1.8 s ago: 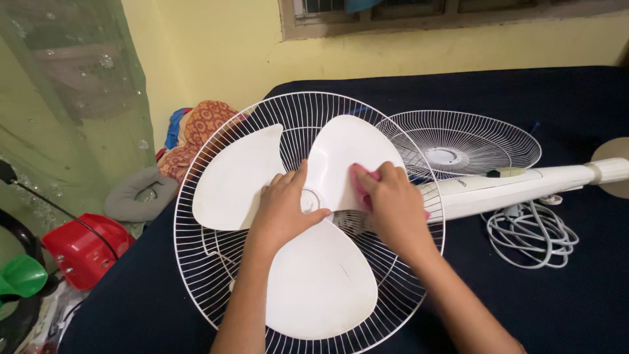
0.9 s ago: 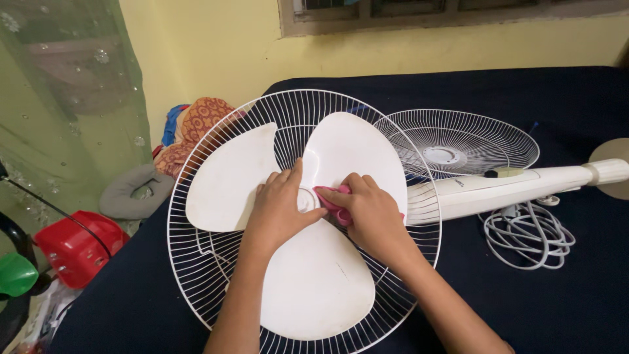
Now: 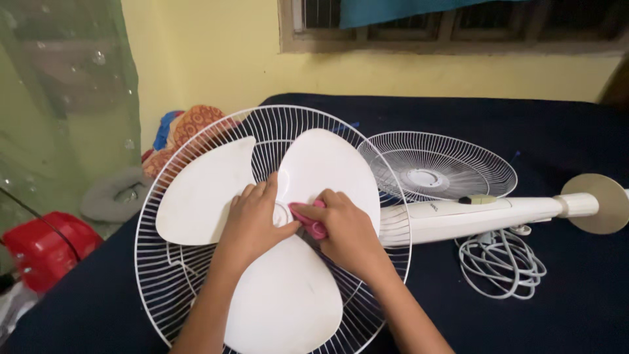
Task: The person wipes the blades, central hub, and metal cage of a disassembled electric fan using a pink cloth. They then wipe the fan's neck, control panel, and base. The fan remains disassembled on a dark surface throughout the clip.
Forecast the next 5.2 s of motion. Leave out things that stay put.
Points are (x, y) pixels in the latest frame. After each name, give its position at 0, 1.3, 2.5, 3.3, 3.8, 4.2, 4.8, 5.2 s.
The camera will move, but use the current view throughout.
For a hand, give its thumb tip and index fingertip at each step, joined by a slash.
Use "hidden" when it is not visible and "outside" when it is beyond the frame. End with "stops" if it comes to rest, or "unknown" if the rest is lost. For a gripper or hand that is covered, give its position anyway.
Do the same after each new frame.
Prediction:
pink cloth: (310, 219) (308, 227) (354, 191) (319, 224) (368, 211) (311, 207) (310, 166) (325, 184)
white three-blade fan rotor: (278, 215) (284, 211) (267, 216) (264, 223) (265, 223) (262, 223) (263, 223) (257, 223)
left hand: (296, 228)/(272, 177) (297, 226)/(285, 169) (268, 243)/(259, 188) (258, 252)/(267, 201) (260, 249)/(265, 200) (260, 250)/(263, 199) (260, 249)/(265, 201) (262, 243)/(263, 201)
right hand: (314, 229)/(292, 210) (316, 242)/(294, 214) (361, 202)/(343, 189) (331, 240)/(291, 220) (366, 218)/(354, 207) (324, 221)/(302, 203) (317, 172)/(291, 158) (325, 191)/(315, 179)

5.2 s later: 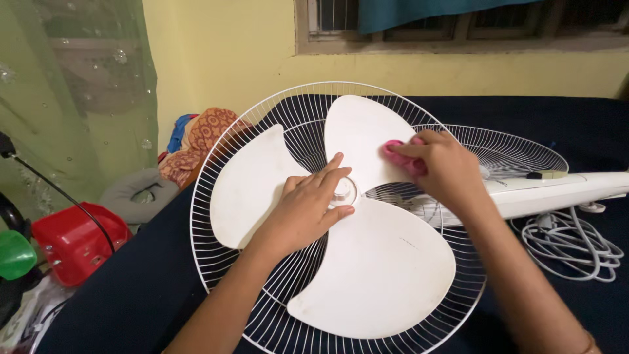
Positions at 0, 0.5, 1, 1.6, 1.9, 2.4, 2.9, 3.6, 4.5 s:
pink cloth: (405, 156) (390, 190) (378, 196) (383, 199) (374, 191) (372, 198) (371, 195) (363, 213) (363, 212)
left hand: (349, 211)/(347, 172) (342, 220)/(353, 173) (335, 226)/(342, 171) (342, 213)/(340, 178) (341, 217)/(339, 173) (328, 229)/(337, 171) (377, 269)/(380, 177) (322, 213)/(345, 174) (343, 197)/(348, 177)
right hand: (405, 164)/(395, 152) (391, 194)/(379, 188) (381, 220)/(386, 203) (384, 209)/(385, 208) (366, 208)/(364, 187) (382, 218)/(378, 200) (387, 217)/(389, 204) (371, 227)/(369, 201) (368, 231)/(369, 211)

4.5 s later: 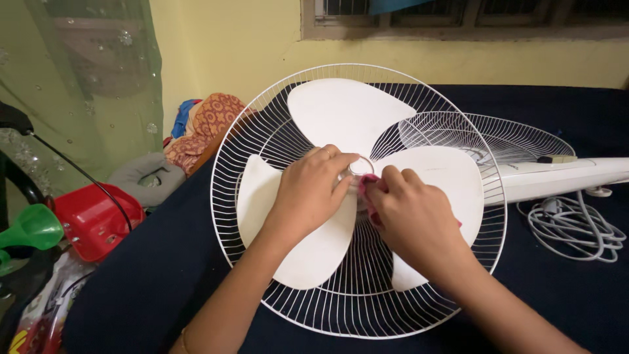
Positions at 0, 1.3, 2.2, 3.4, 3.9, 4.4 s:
pink cloth: (371, 193) (392, 188) (347, 304) (361, 308) (425, 190) (385, 263)
white three-blade fan rotor: (358, 172) (353, 175) (354, 173) (354, 178) (341, 163) (334, 172)
left hand: (351, 178)/(357, 158) (345, 205)/(361, 152) (336, 204)/(363, 152) (341, 290)/(332, 216) (257, 218)/(282, 187) (382, 206)/(376, 161)
right hand: (376, 213)/(377, 192) (395, 197)/(381, 183) (364, 310)/(329, 305) (366, 314)/(346, 295) (419, 201)/(420, 166) (382, 269)/(364, 242)

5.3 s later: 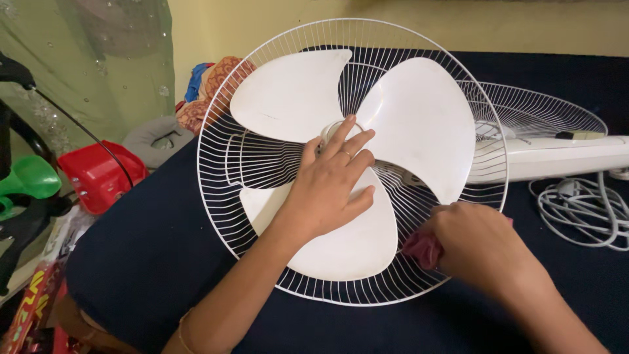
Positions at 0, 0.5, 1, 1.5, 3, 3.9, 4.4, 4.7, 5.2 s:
pink cloth: (423, 248) (407, 285) (421, 198) (415, 265) (446, 74) (396, 68) (349, 44) (280, 93) (312, 41)
white three-blade fan rotor: (344, 144) (345, 142) (343, 141) (343, 145) (358, 135) (358, 135) (358, 135) (345, 130) (327, 118)
left hand: (370, 189)/(365, 167) (371, 189)/(368, 169) (375, 188)/(371, 166) (376, 187)/(373, 161) (278, 81)/(264, 62) (249, 81)/(245, 55) (234, 97)/(241, 95) (233, 94)/(236, 91) (217, 75)/(211, 64)
right hand: (443, 248)/(415, 248) (417, 297)/(407, 291) (423, 212)/(413, 175) (429, 267)/(404, 256) (444, 91)/(449, 52) (411, 76)/(406, 73) (349, 20)/(354, 9) (273, 77)/(264, 71) (316, 29)/(312, 8)

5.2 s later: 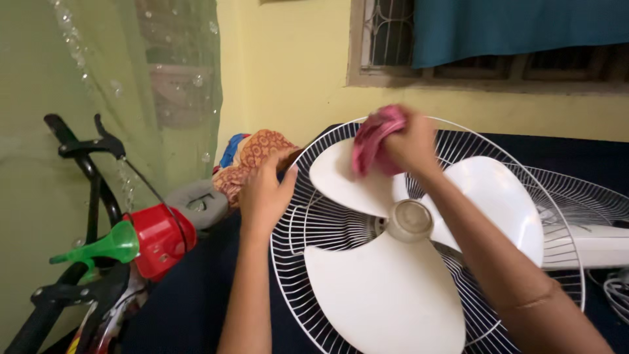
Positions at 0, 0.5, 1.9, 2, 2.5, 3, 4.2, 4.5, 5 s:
pink cloth: (376, 139) (370, 177) (305, 173) (324, 173) (390, 149) (348, 135) (307, 251) (329, 308) (379, 270)
white three-blade fan rotor: (410, 219) (410, 219) (410, 219) (410, 219) (412, 220) (417, 224) (417, 224) (417, 224) (424, 221)
left hand: (293, 167)/(287, 155) (377, 216)/(334, 133) (290, 184)/(283, 182) (290, 190)/(288, 192) (285, 190)/(283, 191) (290, 184)/(286, 192) (283, 184)/(292, 190) (298, 186)/(298, 176) (354, 266)/(361, 199)
right hand: (381, 129)/(378, 113) (385, 163)/(376, 146) (313, 179)/(302, 158) (300, 196)/(296, 184) (399, 152)/(394, 154) (361, 141)/(357, 127) (296, 289)/(299, 282) (333, 336)/(332, 316) (384, 284)/(381, 267)

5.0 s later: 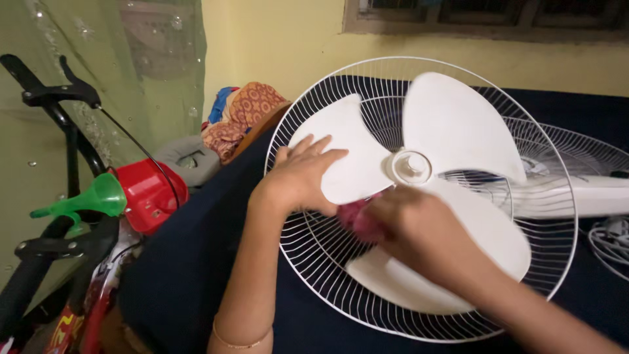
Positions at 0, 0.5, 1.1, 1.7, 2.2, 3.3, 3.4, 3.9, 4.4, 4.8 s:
pink cloth: (360, 218) (333, 248) (391, 298) (449, 335) (511, 118) (469, 135) (453, 140) (423, 165) (424, 196) (437, 182)
white three-blade fan rotor: (410, 168) (412, 167) (412, 169) (421, 175) (409, 166) (403, 168) (403, 168) (394, 173) (403, 167) (405, 168)
left hand: (337, 215)/(344, 146) (330, 203)/(346, 148) (356, 217)/(366, 160) (349, 199)/(346, 145) (392, 177)/(379, 130) (384, 211)/(374, 144) (384, 209)/(372, 143) (391, 189)/(392, 159) (385, 179)/(391, 163) (400, 220)/(400, 191)
right hand: (364, 231)/(362, 214) (346, 283)/(338, 254) (397, 308)/(380, 279) (485, 344)/(496, 337) (533, 140)/(521, 116) (469, 163)/(467, 129) (460, 173)/(449, 140) (430, 193)/(423, 164) (417, 211)/(428, 200) (435, 199)/(443, 187)

